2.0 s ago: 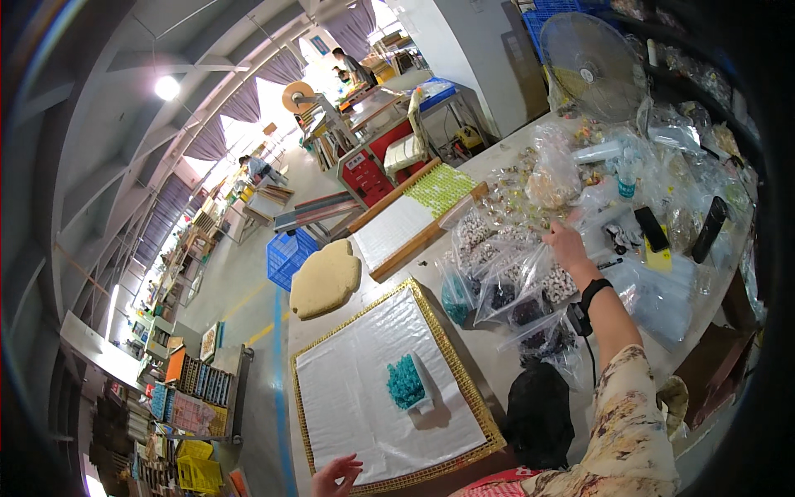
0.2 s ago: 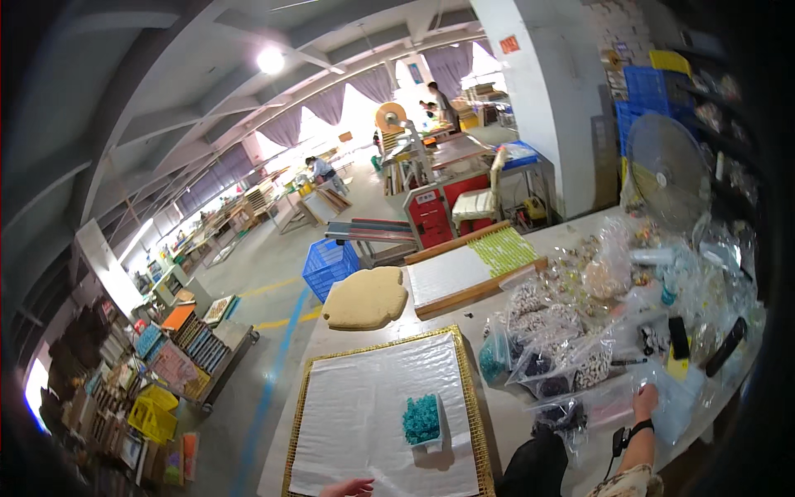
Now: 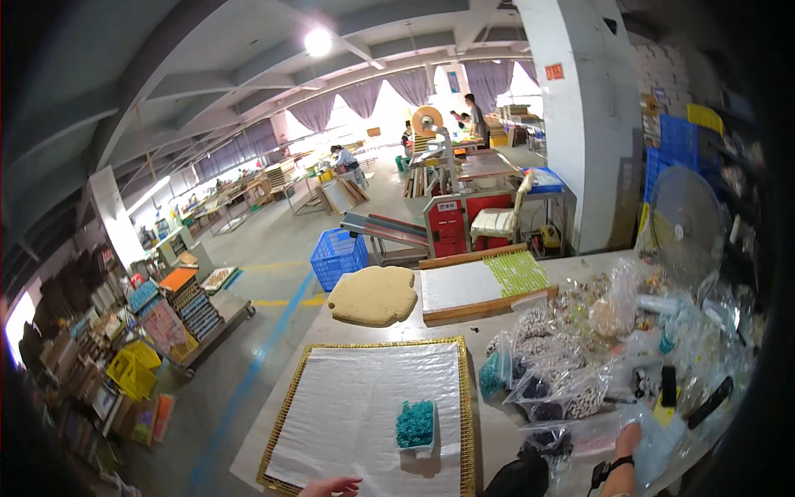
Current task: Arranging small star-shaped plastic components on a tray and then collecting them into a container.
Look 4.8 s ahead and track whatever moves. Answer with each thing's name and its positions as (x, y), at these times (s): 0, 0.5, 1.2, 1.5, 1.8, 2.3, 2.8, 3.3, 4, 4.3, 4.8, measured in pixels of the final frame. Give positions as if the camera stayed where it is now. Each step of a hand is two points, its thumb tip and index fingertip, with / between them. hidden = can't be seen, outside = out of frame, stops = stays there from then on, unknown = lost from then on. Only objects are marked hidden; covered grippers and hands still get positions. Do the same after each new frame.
clear plastic zip bag: (594, 444) (600, 426) (609, 389) (391, 473) (325, 463) (319, 431) (359, 435) (337, 435) (356, 470) (353, 458) (352, 443)
left hand: (351, 494)/(357, 478) (359, 496)/(363, 483) (344, 482)/(351, 468) (362, 458)/(363, 430) (344, 444)/(354, 446) (321, 439)/(320, 435) (297, 438)/(295, 429) (361, 471)/(349, 459) (363, 484)/(354, 474) (360, 470)/(361, 460) (368, 462)/(364, 454)
right hand: (627, 431)/(626, 432) (638, 420)/(640, 421) (643, 361)/(646, 357) (403, 448)/(408, 441) (326, 428)/(326, 411) (326, 434)/(328, 422) (373, 429)/(373, 426) (349, 440)/(356, 446) (353, 465)/(357, 472) (352, 451)/(359, 461) (351, 440)/(354, 451)

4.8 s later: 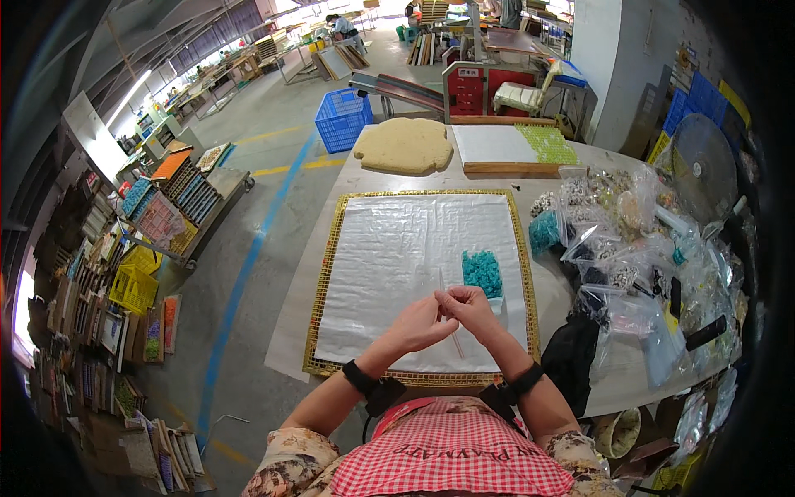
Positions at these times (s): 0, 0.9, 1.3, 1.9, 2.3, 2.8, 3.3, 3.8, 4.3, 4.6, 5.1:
clear plastic zip bag: (435, 298) (432, 306) (428, 326) (434, 323) (430, 337) (425, 345) (420, 338) (432, 331) (411, 304) (425, 325) (414, 327)
left hand: (456, 319)/(444, 312) (437, 322)/(431, 326) (432, 327)/(425, 329) (443, 344)/(425, 336) (442, 345)/(437, 340) (432, 337)/(435, 348) (402, 316)/(394, 321) (427, 344)/(429, 344) (424, 323)/(424, 292) (409, 324)/(419, 295) (399, 339)/(413, 326)
right hand: (437, 293)/(436, 308) (440, 302)/(446, 321) (434, 320)/(435, 327) (435, 333)/(432, 338) (432, 331)/(438, 342) (435, 332)/(434, 344) (443, 333)/(449, 341) (449, 327)/(460, 324) (434, 322)/(444, 308) (440, 336)/(443, 323) (444, 347)/(439, 340)

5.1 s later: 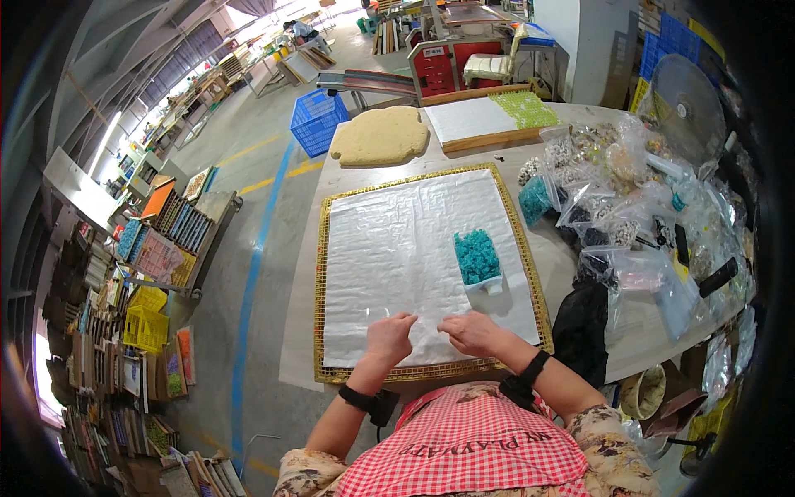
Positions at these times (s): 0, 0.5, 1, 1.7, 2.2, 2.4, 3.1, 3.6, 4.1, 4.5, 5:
clear plastic zip bag: (416, 321) (301, 302) (366, 298) (423, 287) (421, 292) (422, 291) (430, 278) (436, 284) (441, 281) (437, 289) (431, 291)
white plastic scoop container: (478, 261) (480, 265) (480, 257) (474, 295) (466, 304) (465, 299) (476, 275) (479, 280) (487, 271) (489, 268) (477, 267)
teal star-shaped plastic pieces: (477, 256) (478, 256) (479, 252) (473, 294) (466, 301) (465, 296) (476, 269) (476, 274) (483, 265) (482, 267) (463, 269)
left hand: (403, 335)/(415, 320) (313, 315)/(319, 294) (362, 305)/(366, 283) (410, 291)/(422, 264) (404, 310)/(426, 262) (405, 309)/(426, 257) (426, 299)/(434, 240) (438, 299)/(445, 243) (444, 280)/(448, 231) (446, 279)/(448, 233) (436, 285)/(436, 239)
right hand: (450, 336)/(443, 329) (496, 274)/(503, 273) (501, 276)/(497, 277) (522, 299)/(506, 284) (514, 295)/(497, 285) (510, 283)/(494, 277) (514, 243)/(510, 255) (517, 247)/(517, 260) (524, 239)/(524, 250) (525, 237)/(525, 249) (511, 231)/(514, 241)

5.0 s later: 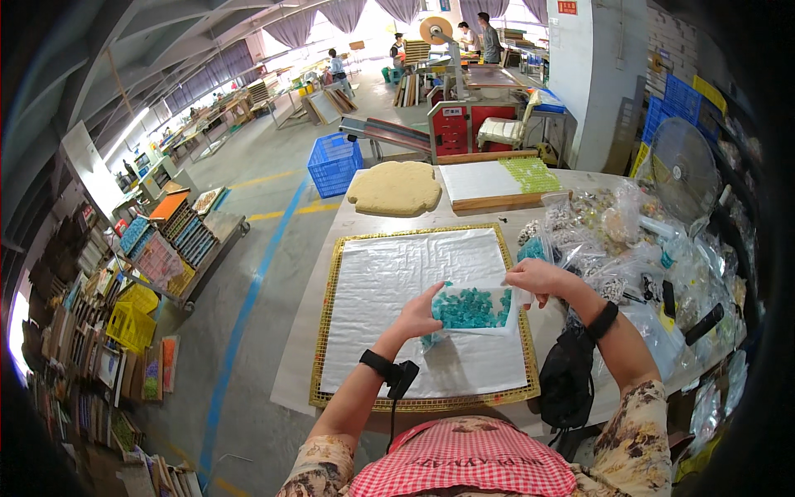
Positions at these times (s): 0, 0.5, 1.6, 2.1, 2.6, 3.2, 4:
clear plastic zip bag: (432, 331) (432, 331) (436, 324) (450, 332) (449, 324) (547, 301) (554, 313)
white plastic scoop container: (477, 309) (470, 305) (504, 260) (596, 313) (623, 378) (625, 373) hidden
teal star-shaped plastic pieces: (465, 311) (449, 315) (436, 322) (449, 331) (448, 323) (545, 308) (552, 315)
gold-edged tray with white sheet: (422, 311) (422, 311) (422, 311) (422, 311) (422, 311) (422, 311) (421, 329)
left hand: (438, 325)/(441, 285) (434, 324)/(435, 282) (429, 329)/(435, 297) (444, 346)/(445, 329) (471, 321)/(469, 303) (550, 283)/(546, 269) (359, 410)/(353, 395)
right hand: (509, 280)/(511, 290) (500, 275)/(501, 282) (539, 245)/(537, 242) (602, 345)/(595, 344) (620, 390)/(603, 388) (616, 364)/(611, 364) (531, 354)/(537, 334)

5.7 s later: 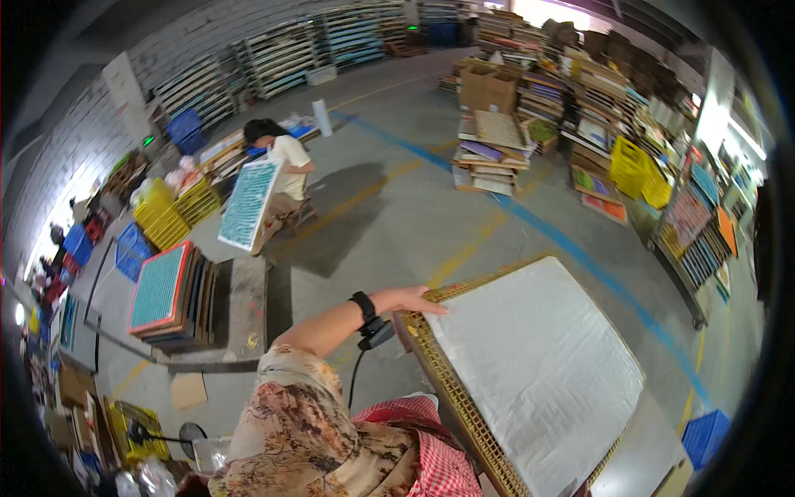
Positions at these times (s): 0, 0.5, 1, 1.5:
gold-edged tray with white sheet: (534, 373) (445, 327) (446, 319) (471, 282)
left hand: (449, 315)/(433, 298) (346, 299)/(336, 311) (362, 291)/(346, 295) (400, 274)/(395, 268)
right hand: (596, 456)/(593, 449) (576, 371)/(571, 364) (554, 360)/(546, 358) (538, 376)/(548, 373)

